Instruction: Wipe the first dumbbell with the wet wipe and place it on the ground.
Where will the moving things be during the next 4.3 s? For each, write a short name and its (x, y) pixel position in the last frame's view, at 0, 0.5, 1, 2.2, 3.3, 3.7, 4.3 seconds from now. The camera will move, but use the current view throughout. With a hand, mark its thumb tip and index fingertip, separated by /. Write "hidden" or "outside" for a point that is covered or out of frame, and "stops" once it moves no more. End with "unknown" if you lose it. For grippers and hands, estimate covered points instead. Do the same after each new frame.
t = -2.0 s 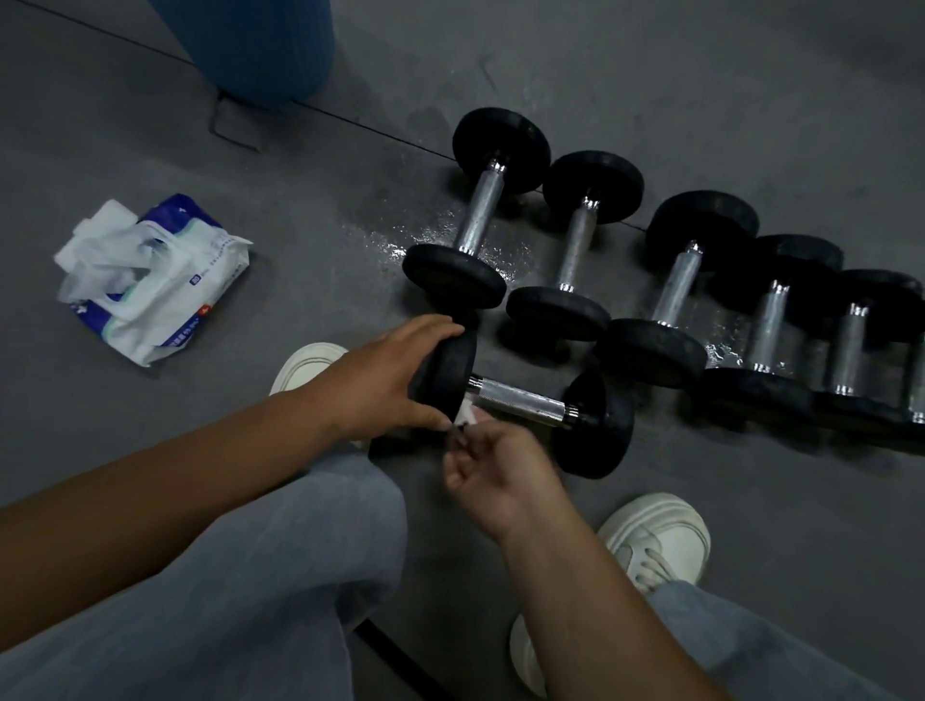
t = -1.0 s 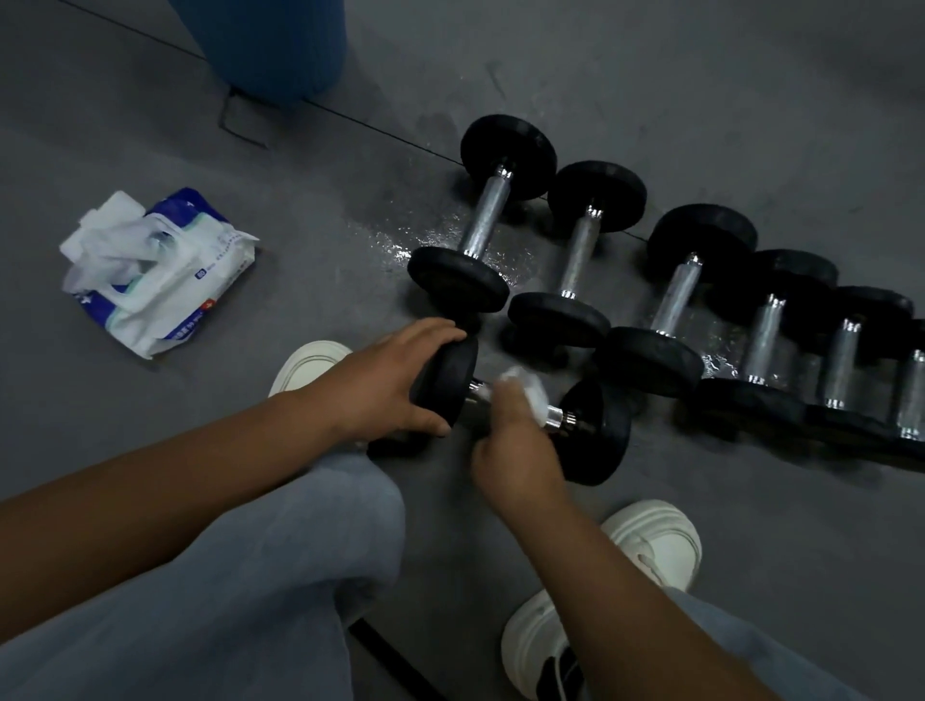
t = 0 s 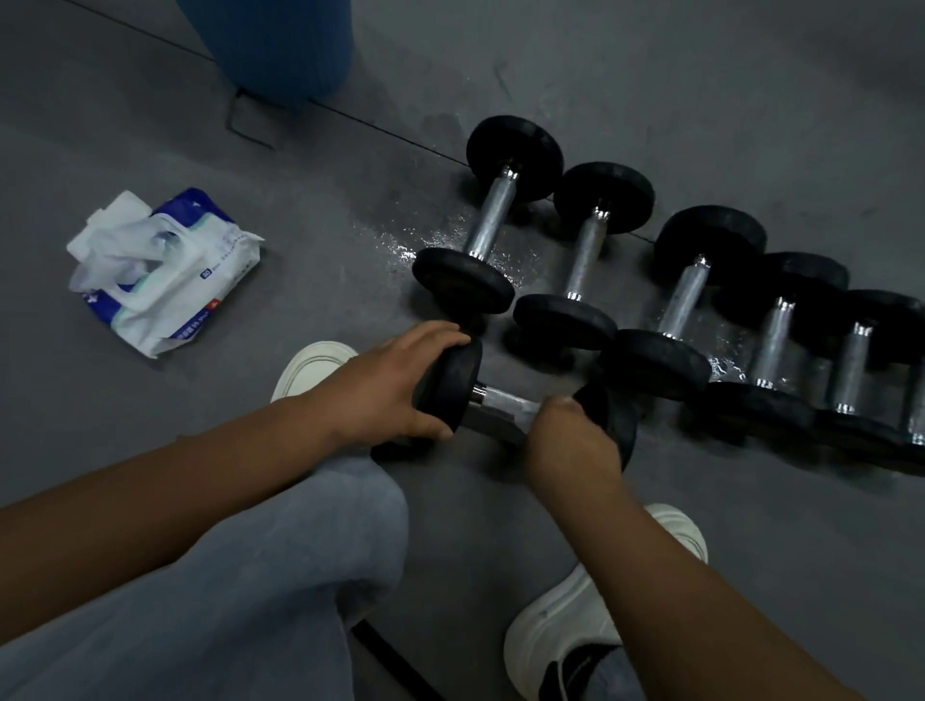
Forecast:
black dumbbell with chrome handle: (523, 411) (518, 431) (511, 461) (520, 418) (527, 412) (531, 410) (540, 407)
white wet wipe: (523, 413) (527, 435) (503, 459) (531, 382) (532, 427) (542, 415) (506, 406)
left hand: (447, 438)/(465, 334) (452, 457)/(457, 340) (435, 490)/(456, 366) (443, 453)/(449, 336) (451, 430)/(444, 323) (454, 418)/(435, 321) (438, 436)/(491, 324)
right hand: (536, 417)/(550, 404) (535, 435)/(530, 425) (501, 459)/(506, 446) (524, 430)/(531, 414) (524, 439)/(537, 411) (529, 432)/(548, 387) (493, 439)/(510, 382)

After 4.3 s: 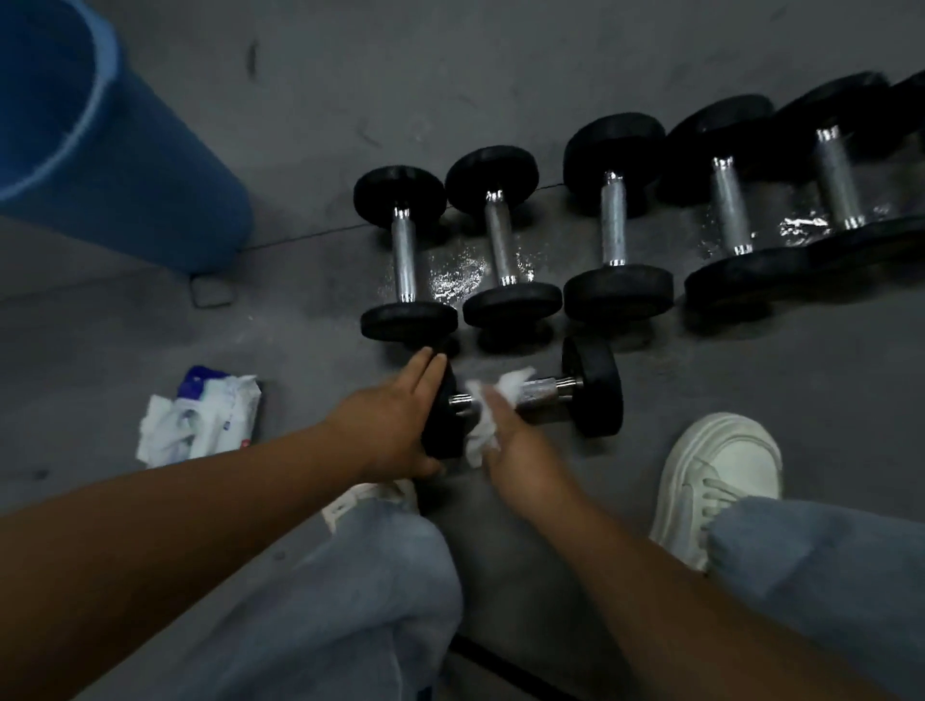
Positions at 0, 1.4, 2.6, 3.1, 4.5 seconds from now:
black dumbbell with chrome handle: (520, 393) (521, 382) (523, 383) (519, 384) (504, 412)
white wet wipe: (491, 408) (482, 367) (503, 360) (520, 361) (486, 401)
left hand: (443, 464)/(441, 347) (457, 442)/(426, 334) (452, 443)/(428, 335) (433, 452)/(431, 333) (455, 472)/(430, 371)
right hand: (493, 442)/(486, 385) (486, 366)/(488, 376) (492, 376)/(493, 353) (499, 393)/(505, 354) (523, 415)/(492, 394)

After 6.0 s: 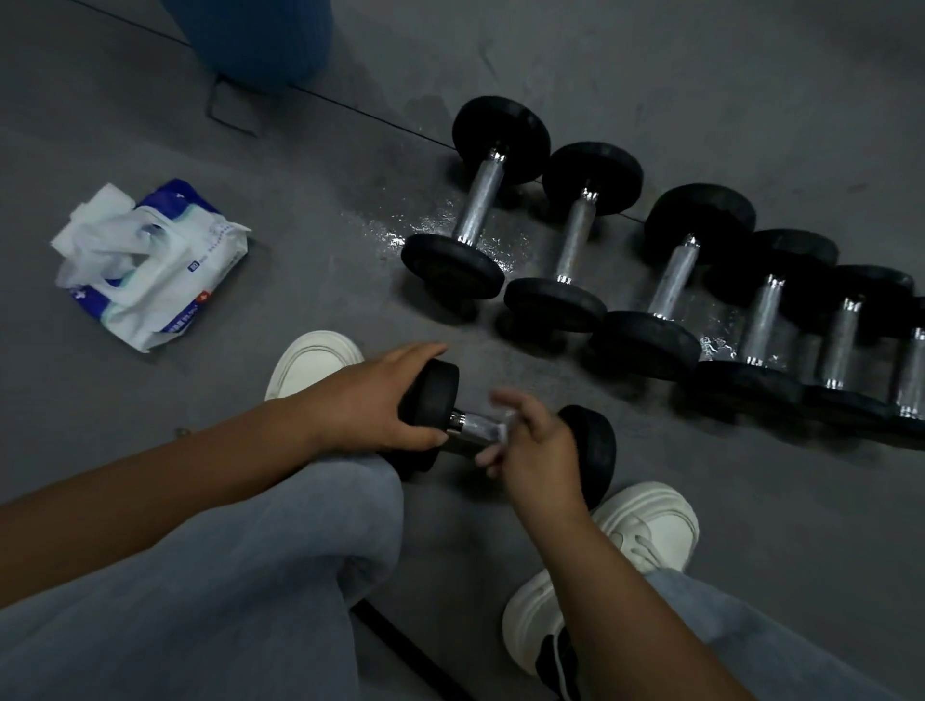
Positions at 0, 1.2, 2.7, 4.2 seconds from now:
black dumbbell with chrome handle: (503, 434) (503, 439) (520, 383) (519, 382)
white wet wipe: (506, 429) (503, 405) (517, 395) (505, 423)
left hand: (447, 445)/(446, 340) (444, 439)/(440, 344) (433, 418)/(462, 315) (435, 418)/(460, 316)
right hand: (519, 427)/(496, 403) (534, 396)/(525, 378) (547, 381)/(540, 364) (527, 385)/(519, 377)

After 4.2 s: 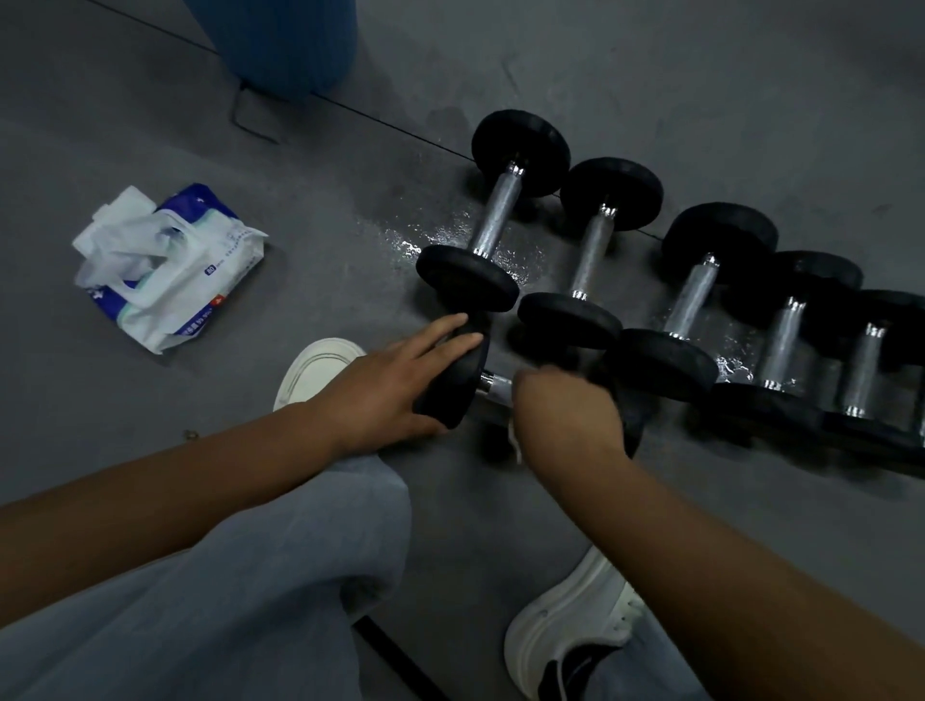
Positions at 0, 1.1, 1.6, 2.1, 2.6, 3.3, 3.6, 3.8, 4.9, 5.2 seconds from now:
black dumbbell with chrome handle: (530, 399) (529, 400) (530, 401) (528, 399) (528, 399) (522, 382) (522, 389) (527, 387) (522, 390) (517, 389)
white wet wipe: (515, 439) (463, 465) (535, 435) (540, 421) (546, 425) (536, 405) (531, 348) (516, 342) (618, 381) (725, 403)
left hand: (444, 431)/(474, 330) (442, 435)/(474, 334) (441, 437)/(474, 334) (442, 434)/(475, 331) (437, 420)/(479, 322) (463, 401)/(501, 293) (461, 396)/(496, 298) (465, 398)/(498, 299) (502, 378)/(507, 346) (532, 380)/(529, 302)
right hand: (539, 402)/(531, 393) (469, 440)/(473, 436) (527, 440)/(536, 432) (542, 430)/(553, 425) (544, 428)/(552, 421) (520, 396)/(537, 392) (530, 374)/(527, 353) (495, 388)/(487, 375) (615, 406)/(609, 388) (728, 424)/(722, 403)

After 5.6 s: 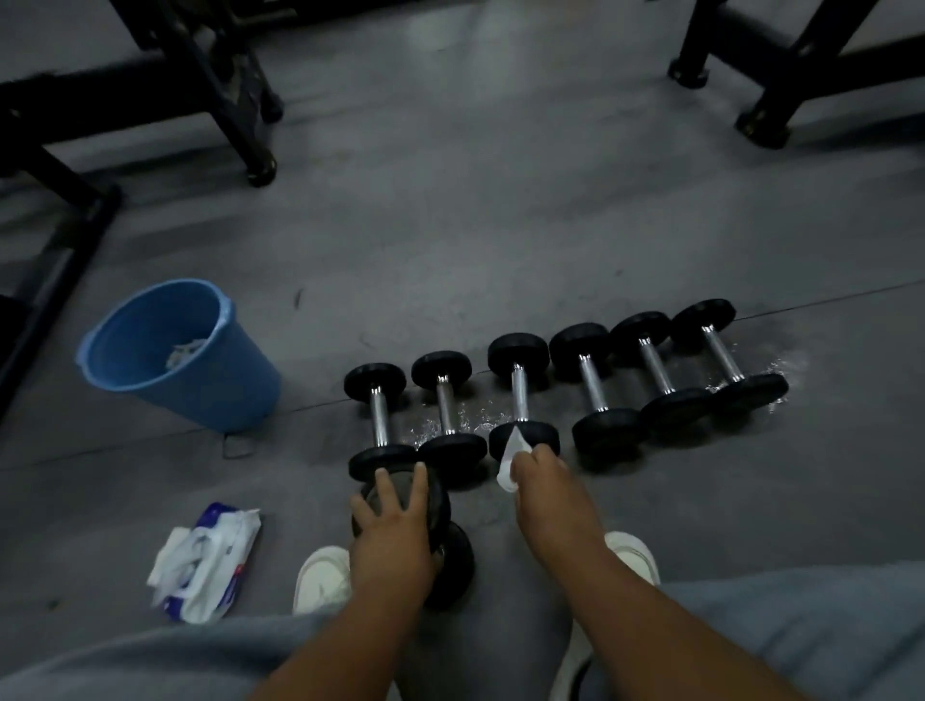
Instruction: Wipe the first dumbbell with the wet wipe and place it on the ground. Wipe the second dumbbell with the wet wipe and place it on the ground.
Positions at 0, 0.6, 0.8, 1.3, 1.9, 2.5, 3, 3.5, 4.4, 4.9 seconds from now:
black dumbbell with chrome handle: (416, 532) (366, 524) (278, 467) (265, 420) (270, 413) stops
black dumbbell with chrome handle: (379, 418) (379, 418) (379, 418) (379, 418) (379, 419) (364, 426) (454, 516) stops
white wet wipe: (512, 460) (435, 455) (346, 392) (314, 371) hidden hidden (445, 511) (411, 493) (420, 534) (410, 491)
left hand: (444, 547)/(416, 456) (384, 542)/(356, 438) (299, 478)/(266, 384) (287, 421)/(247, 361) (306, 410)/(276, 375) (369, 484)/(302, 443) (400, 564)/(399, 485) (402, 543)/(395, 465) (405, 553)/(394, 471) (406, 543)/(400, 468)
right hand: (529, 481)/(517, 473) (459, 463)/(457, 469) (368, 409)/(352, 398) (337, 417)/(314, 386) (378, 409)/(388, 418) (347, 409)/(354, 416) (450, 505)/(448, 505) (414, 534)/(403, 500) (415, 544)/(415, 531) (410, 499)/(408, 502)

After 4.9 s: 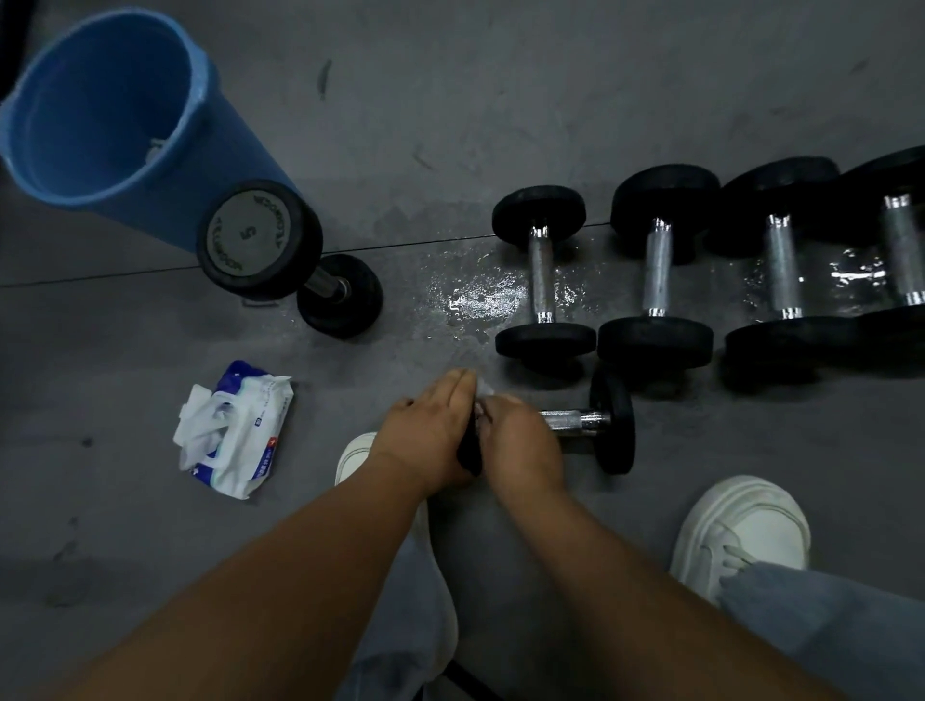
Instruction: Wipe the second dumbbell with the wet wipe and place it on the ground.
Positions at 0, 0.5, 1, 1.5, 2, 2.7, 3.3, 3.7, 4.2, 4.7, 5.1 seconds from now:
white wet wipe: (484, 395) (498, 411) (491, 437) (493, 418) (490, 440) (498, 392) (488, 406) (491, 389) (496, 435) (502, 383) (495, 396)
right hand: (484, 406)/(480, 407) (488, 465)/(475, 404) (487, 449)/(489, 441) (475, 413)/(481, 423) (485, 441)/(487, 435) (480, 431)/(477, 412) (488, 415)/(482, 406) (486, 417)/(476, 412) (484, 442)/(481, 433) (488, 418)/(479, 411) (488, 417)/(487, 414)

